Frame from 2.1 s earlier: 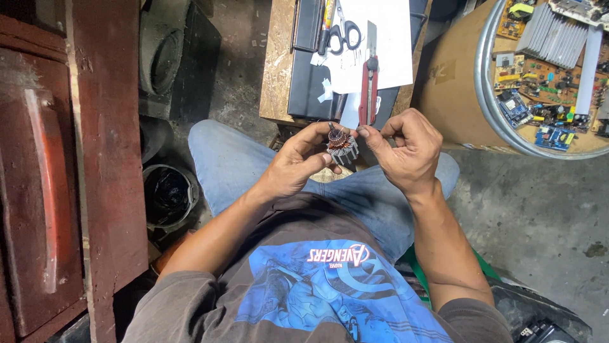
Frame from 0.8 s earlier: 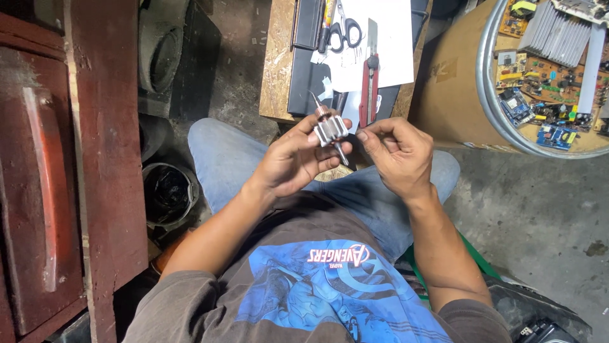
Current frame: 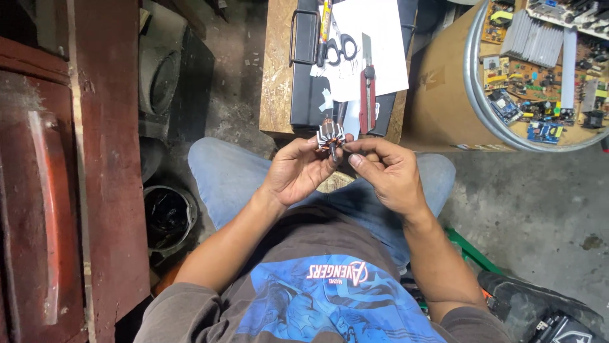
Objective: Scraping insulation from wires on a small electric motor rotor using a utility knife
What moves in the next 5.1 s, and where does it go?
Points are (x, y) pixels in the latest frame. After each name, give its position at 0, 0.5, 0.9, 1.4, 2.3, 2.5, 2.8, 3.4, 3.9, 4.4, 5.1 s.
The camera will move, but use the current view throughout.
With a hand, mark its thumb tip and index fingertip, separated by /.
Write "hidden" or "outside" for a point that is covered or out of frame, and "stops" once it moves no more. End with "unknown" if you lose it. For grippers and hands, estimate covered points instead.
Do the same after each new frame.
small electric motor rotor with copper windings: (330, 136) (334, 137) (328, 144) (329, 146) (333, 152) (335, 156) (336, 157) (333, 159) (332, 160) (332, 159) (318, 139)
left hand: (313, 141)/(324, 133) (318, 137)/(328, 130) (321, 137)/(326, 138) (327, 140)/(324, 142) (339, 155)/(330, 139) (340, 168)/(333, 138) (334, 172)/(331, 136) (327, 176)/(332, 140) (327, 176)/(331, 142) (326, 175)/(331, 142) (305, 147)/(319, 119)
right hand: (351, 159)/(350, 147) (349, 157)/(346, 150) (343, 153)/(338, 150) (345, 140)/(344, 137) (347, 138)/(349, 136) (350, 138)/(354, 137) (354, 139)/(366, 143) (353, 143)/(366, 148) (352, 144)/(365, 150) (351, 143)/(365, 149) (348, 153)/(342, 146)

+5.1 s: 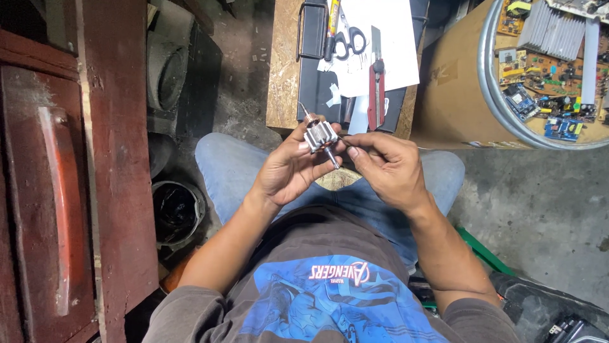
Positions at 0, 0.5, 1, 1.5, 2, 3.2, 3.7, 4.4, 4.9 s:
small electric motor rotor with copper windings: (321, 136) (323, 134) (324, 138) (328, 148) (330, 148) (335, 146) (337, 151) (344, 142) (341, 139)
left hand: (308, 145)/(322, 117) (308, 142)/(325, 120) (310, 140)/(321, 128) (323, 142)/(322, 142) (326, 141)/(324, 141) (338, 151)/(331, 135) (346, 163)/(333, 132) (348, 159)/(339, 125) (343, 152)/(335, 120)
right hand: (350, 151)/(345, 144) (349, 157)/(340, 150) (348, 154)/(339, 152) (340, 148)/(339, 147) (344, 138)/(344, 136) (349, 132)/(349, 131) (350, 132)/(356, 132) (359, 125)/(369, 127) (355, 122)/(366, 124)

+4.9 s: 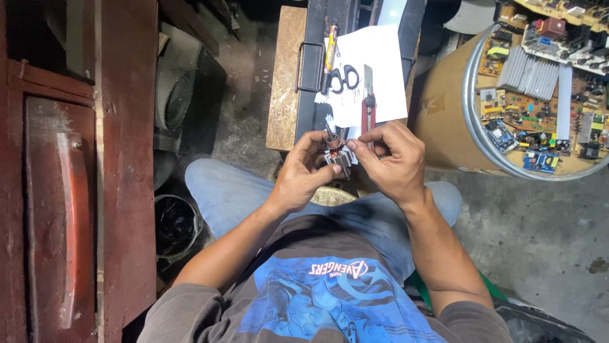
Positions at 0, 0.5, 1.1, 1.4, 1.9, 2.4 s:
left hand: (340, 168)/(333, 138) (336, 173)/(336, 141) (330, 174)/(336, 142) (330, 175)/(334, 142) (326, 172)/(337, 143) (326, 171)/(338, 143)

